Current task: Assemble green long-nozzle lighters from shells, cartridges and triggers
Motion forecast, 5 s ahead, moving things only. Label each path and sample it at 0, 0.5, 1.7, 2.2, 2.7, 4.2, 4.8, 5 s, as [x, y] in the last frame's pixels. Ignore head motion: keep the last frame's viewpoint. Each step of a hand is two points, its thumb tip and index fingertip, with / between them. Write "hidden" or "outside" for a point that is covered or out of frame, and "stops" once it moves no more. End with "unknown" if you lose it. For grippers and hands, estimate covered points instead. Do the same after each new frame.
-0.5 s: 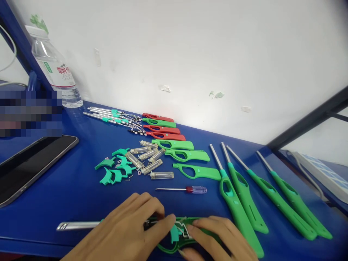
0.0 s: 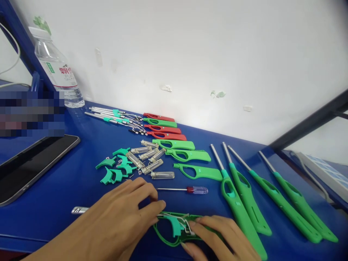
clear gas cartridge: [163, 175] [163, 175] [163, 175] [163, 175] [163, 175] [165, 184] [168, 175] [167, 176]
left hand: [137, 211]/[166, 211] [126, 209]/[156, 207] [148, 211]/[154, 225] [151, 207]/[156, 222] [149, 209]/[153, 225] [130, 172]/[136, 175] [128, 173]/[135, 179] [134, 179]/[137, 182]

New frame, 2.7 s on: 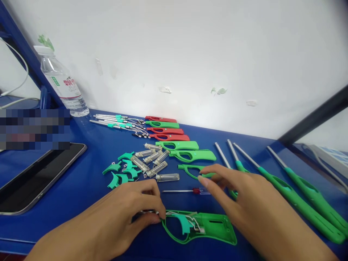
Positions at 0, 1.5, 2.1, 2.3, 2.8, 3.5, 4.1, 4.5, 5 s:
clear gas cartridge: [167, 177] [171, 186] [173, 178] [173, 178] [172, 174] [166, 180] [160, 186] [159, 193] [160, 196]
small metal valve lever: hidden hidden [147, 183] [148, 185] [148, 182] [149, 173] [149, 174] [149, 178] [153, 179]
left hand: [157, 212]/[161, 228] [137, 176]/[142, 178] [134, 177]/[141, 182] [140, 182]/[144, 185] [142, 182]/[146, 188] [146, 169]/[148, 174] [142, 171]/[148, 177] [138, 175]/[150, 176] [134, 181]/[145, 179]
right hand: [202, 180]/[198, 178] [180, 188]/[175, 188] [183, 178]/[180, 180] [182, 179]/[179, 180] [182, 178]/[172, 168] [172, 188]/[162, 188] [164, 200]/[157, 194] [169, 205]/[165, 210] [171, 204]/[168, 212]

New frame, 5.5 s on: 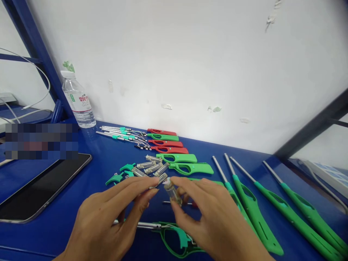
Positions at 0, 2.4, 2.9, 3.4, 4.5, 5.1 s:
open green lighter with metal nozzle: [175, 236] [166, 229] [166, 229] [168, 228] [170, 226] [170, 226]
clear gas cartridge: [173, 193] [188, 219] [187, 217] [187, 216] [188, 199] [187, 199]
right hand: [178, 197]/[167, 189] [184, 211]/[184, 227] [188, 215]/[184, 226] [189, 215]/[187, 225] [187, 204]/[177, 202] [184, 203]/[176, 202]

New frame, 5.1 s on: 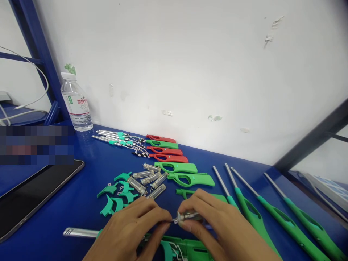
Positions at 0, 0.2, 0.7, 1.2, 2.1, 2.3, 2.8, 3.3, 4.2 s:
clear gas cartridge: [188, 216] [188, 219] [189, 225] [190, 228] [190, 229] [190, 229] [192, 226] [191, 228] [190, 231]
small metal valve lever: [175, 220] [174, 222] [172, 224] [172, 227] [173, 227] [173, 227] [175, 224] [174, 227] [175, 233]
left hand: [162, 217]/[173, 221] [161, 219]/[172, 225] [160, 216]/[171, 230] [162, 222]/[172, 235] [163, 222]/[172, 238] [163, 222]/[171, 238] [163, 220]/[172, 235] [161, 218]/[170, 238] [186, 227]/[183, 222]
right hand: [185, 221]/[176, 220] [185, 224]/[175, 221] [184, 232]/[176, 227] [185, 233]/[176, 230] [183, 237]/[176, 236] [184, 236]/[176, 234] [187, 230]/[181, 229] [182, 233]/[179, 233] [181, 236]/[178, 238]

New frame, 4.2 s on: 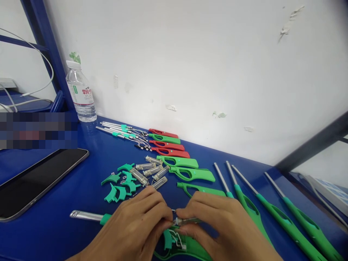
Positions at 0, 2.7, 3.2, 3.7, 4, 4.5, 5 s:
open green lighter with metal nozzle: [169, 239] [173, 235] [174, 235] [175, 236] [176, 237] [172, 240] [167, 239]
clear gas cartridge: [189, 221] [189, 238] [190, 238] [195, 239] stops
small metal valve lever: [175, 221] [181, 240] stops
green lighter shell half: [202, 191] [202, 191] [202, 191] [202, 191] [204, 192] [205, 195] [202, 202]
small screwdriver with purple handle: hidden [187, 212] [187, 212] [189, 207] [192, 201] [193, 205] [188, 217]
right hand: [180, 225]/[177, 226] [205, 240]/[184, 243] [202, 240]/[183, 241] [202, 218]/[187, 207] [214, 198]/[203, 190] [215, 202]/[208, 189] [214, 209]/[213, 203]

